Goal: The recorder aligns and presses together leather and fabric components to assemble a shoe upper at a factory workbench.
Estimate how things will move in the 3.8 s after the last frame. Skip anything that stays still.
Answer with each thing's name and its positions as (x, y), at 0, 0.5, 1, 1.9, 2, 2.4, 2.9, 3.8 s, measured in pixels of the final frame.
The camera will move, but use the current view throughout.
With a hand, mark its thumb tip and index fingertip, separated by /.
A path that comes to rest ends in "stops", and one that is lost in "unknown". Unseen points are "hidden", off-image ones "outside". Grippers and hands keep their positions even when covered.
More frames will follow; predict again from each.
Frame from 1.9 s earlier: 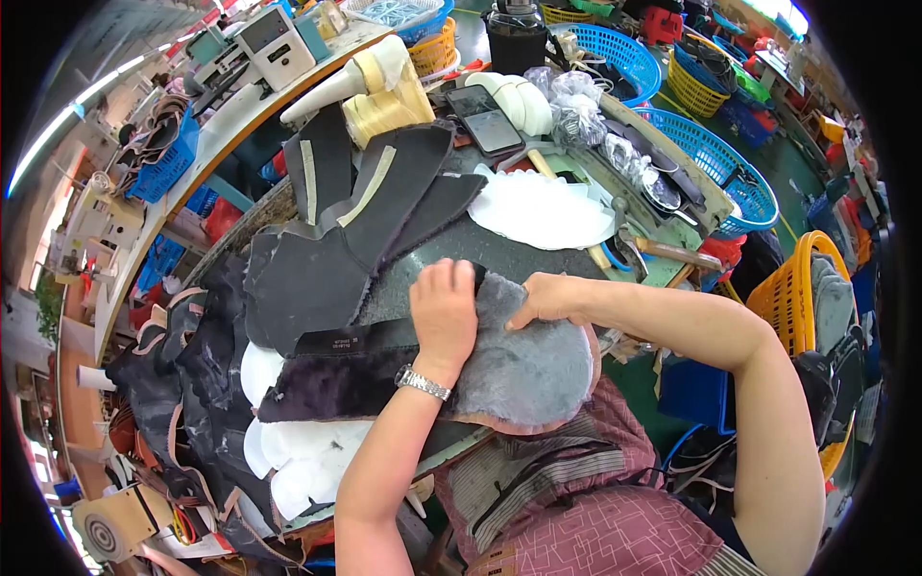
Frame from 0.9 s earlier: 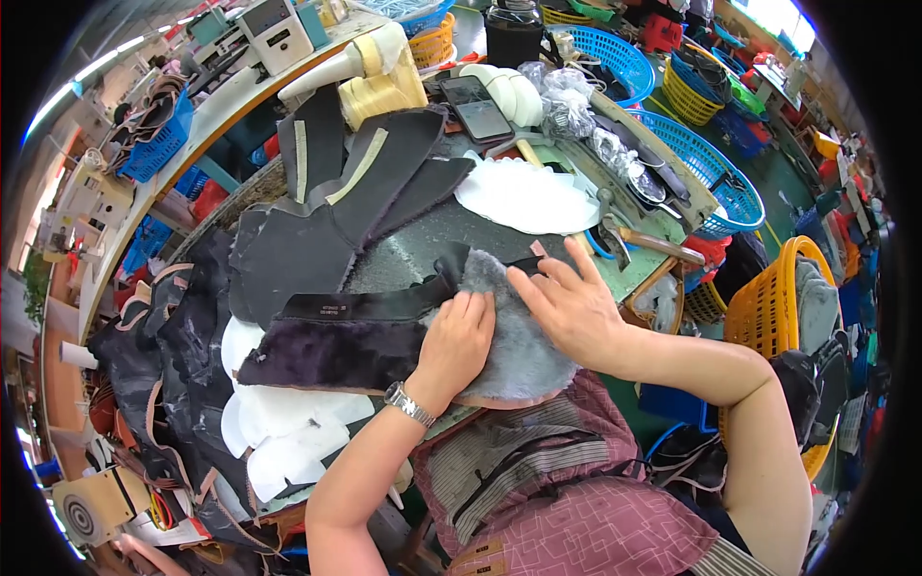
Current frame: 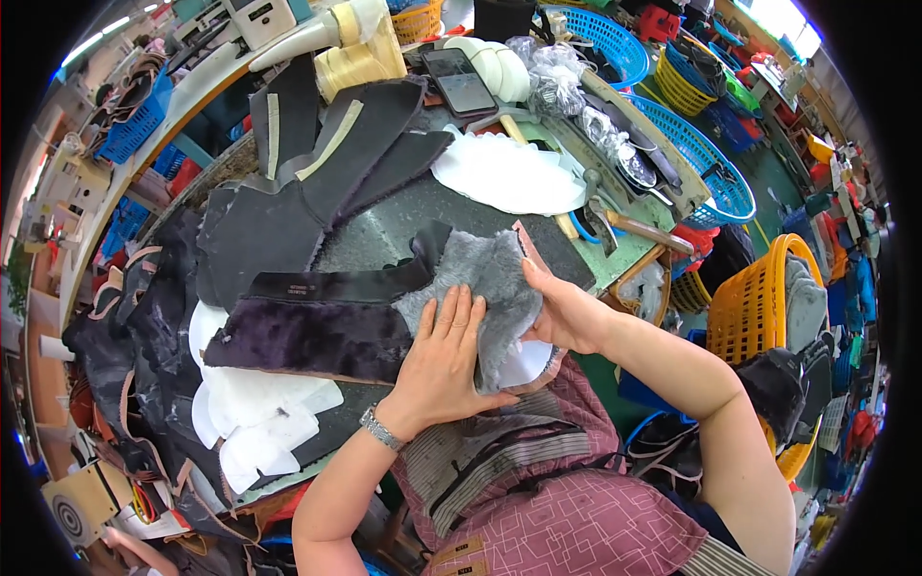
black leather boot upper with fur lining: (403, 320) (405, 318) (394, 320) (414, 302) (418, 297) (422, 300) (416, 302) (412, 310)
white half-round toe stiffener: (530, 361) (535, 335) (539, 305) (527, 300) (520, 316) (525, 318) (525, 316) hidden
left hand: (511, 398)/(476, 299) (482, 350)/(479, 300) (433, 299)/(430, 275) (461, 310)/(448, 301) (466, 305)/(448, 299) (493, 343)/(463, 297) (490, 352)/(467, 301) (493, 366)/(492, 292)
right hand: (523, 259)/(496, 258) (548, 337)/(528, 304) (584, 301)/(573, 285) (553, 261)/(550, 258) (545, 275)/(544, 275) (543, 281)/(543, 280) (541, 281)/(549, 256) (520, 246)/(511, 258)

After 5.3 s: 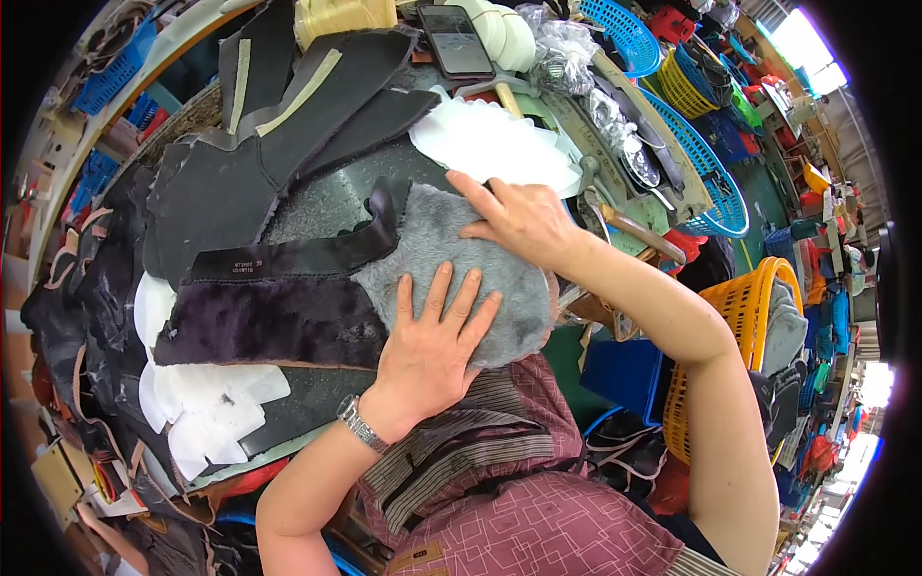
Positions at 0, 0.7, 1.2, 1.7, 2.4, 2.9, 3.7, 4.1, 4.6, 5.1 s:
black leather boot upper with fur lining: (375, 295) (385, 285) (375, 293) (372, 286) (336, 139) (311, 282) (276, 372) (349, 397) (323, 365) (362, 547)
left hand: (480, 364)/(500, 297) (468, 380)/(491, 311) (482, 397)/(465, 305) (474, 360)/(460, 274) unknown
right hand: (475, 236)/(464, 179) (545, 281)/(530, 288) (528, 345)/(495, 327) (534, 325)/(531, 314) (571, 218)/(490, 154) (551, 231)/(474, 223) (466, 440)/(393, 382) (579, 330)/(450, 281) (416, 381)/(387, 329) (433, 512)/(448, 414)

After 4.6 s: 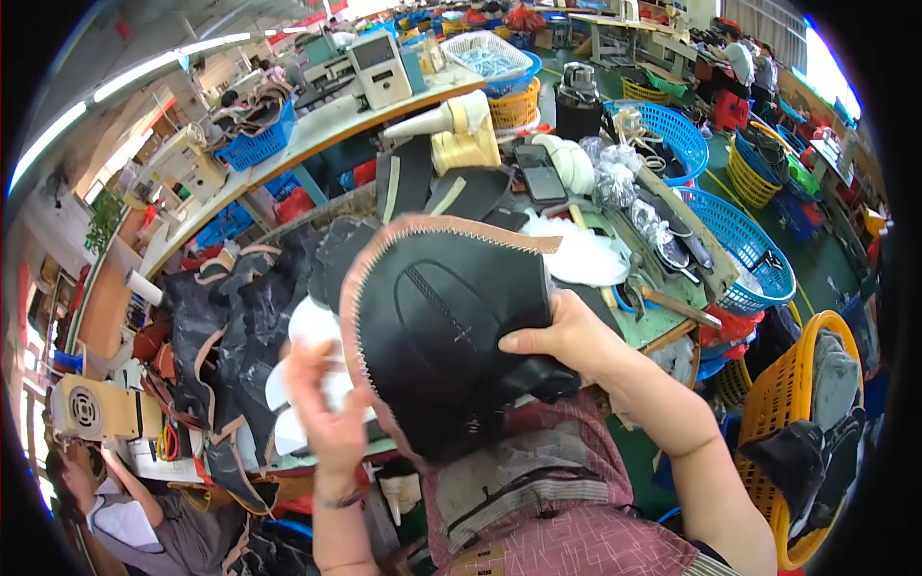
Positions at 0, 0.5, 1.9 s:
black leather boot upper with fur lining: (454, 334) (450, 416) (462, 291)
left hand: (378, 387)/(317, 341) (393, 355)/(381, 349) (364, 291)/(367, 285)
right hand: (501, 346)/(491, 324) (498, 385)/(513, 336) (605, 234)/(514, 231)

